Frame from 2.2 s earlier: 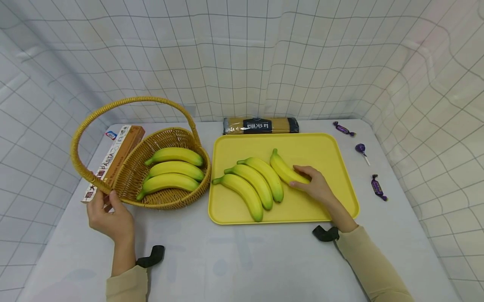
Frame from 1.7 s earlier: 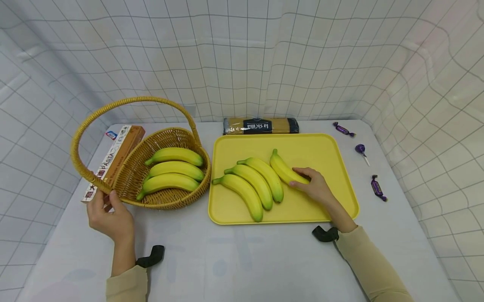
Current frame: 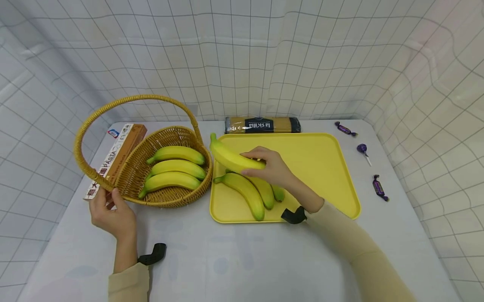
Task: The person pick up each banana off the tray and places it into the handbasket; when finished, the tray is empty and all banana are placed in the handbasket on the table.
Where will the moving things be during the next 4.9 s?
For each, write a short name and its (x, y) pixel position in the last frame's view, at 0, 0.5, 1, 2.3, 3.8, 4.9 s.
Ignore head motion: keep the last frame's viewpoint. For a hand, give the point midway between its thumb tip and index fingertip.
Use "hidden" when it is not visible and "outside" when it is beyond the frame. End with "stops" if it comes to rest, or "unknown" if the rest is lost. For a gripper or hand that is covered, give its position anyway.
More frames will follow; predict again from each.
yellow banana: (233, 159) (187, 161) (161, 175) (159, 195) (164, 195) (164, 195)
right hand: (234, 164) (190, 165) (164, 177) (161, 192) (224, 164) (267, 162)

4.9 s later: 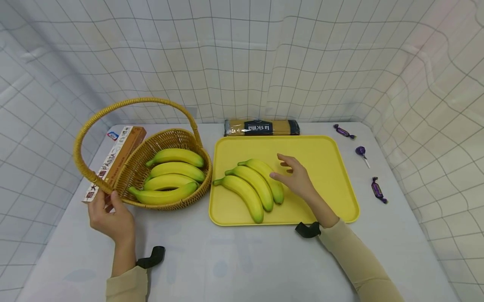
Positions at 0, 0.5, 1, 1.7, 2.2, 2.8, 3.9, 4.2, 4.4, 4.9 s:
yellow banana: (267, 174) (267, 174) (267, 174) (267, 172) (268, 172) (260, 154) (180, 156) (172, 161) (170, 165) (172, 159)
right hand: (266, 164) (263, 169) (262, 171) (261, 172) (263, 172) (257, 155) (176, 154) (167, 158) (164, 161) (166, 156)

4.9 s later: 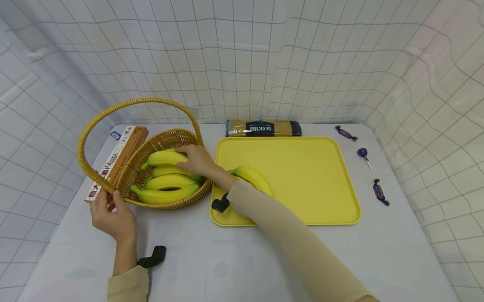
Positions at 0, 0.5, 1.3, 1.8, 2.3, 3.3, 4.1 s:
right hand: (168, 156) (168, 152) (171, 150) (197, 154) (241, 159) (256, 173) (252, 179)

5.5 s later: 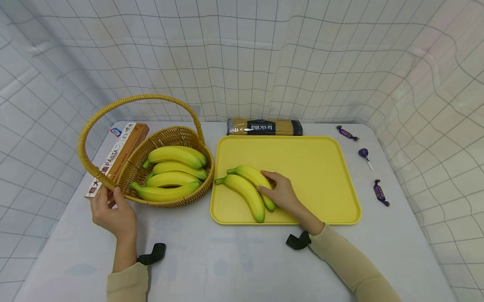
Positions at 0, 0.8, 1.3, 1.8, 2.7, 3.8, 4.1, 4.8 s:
yellow banana: (258, 180) (264, 168) (250, 158) (219, 152) (172, 157) (172, 165) (172, 165) (177, 165)
right hand: (252, 179) (260, 168) (245, 158) (216, 152) (171, 157) (170, 155) (170, 155) (177, 150)

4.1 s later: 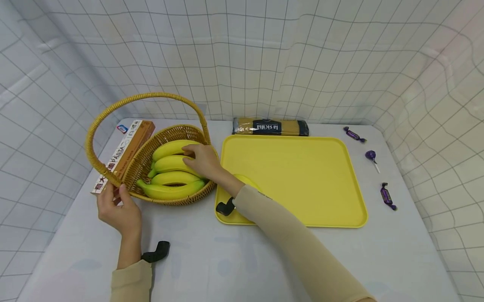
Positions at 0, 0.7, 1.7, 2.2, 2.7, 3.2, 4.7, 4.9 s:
yellow banana: (247, 181) (247, 181) (247, 181) (247, 181) (247, 181) (252, 190) (255, 185) (257, 182)
right hand: (175, 153) (182, 149) (253, 168) (249, 178) (245, 186) (243, 189) (250, 184) (252, 182)

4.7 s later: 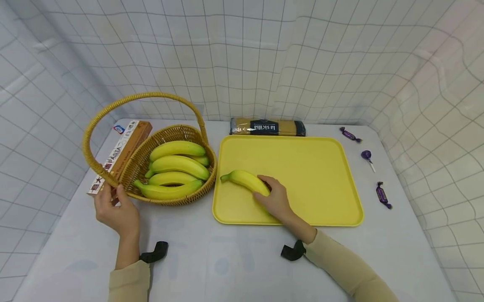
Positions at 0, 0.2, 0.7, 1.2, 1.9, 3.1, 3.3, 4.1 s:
yellow banana: (253, 183) (255, 180) (255, 171) (223, 157) (172, 159) (170, 169) stops
right hand: (248, 184) (250, 182) (250, 173) (222, 161) (172, 158) (167, 166) stops

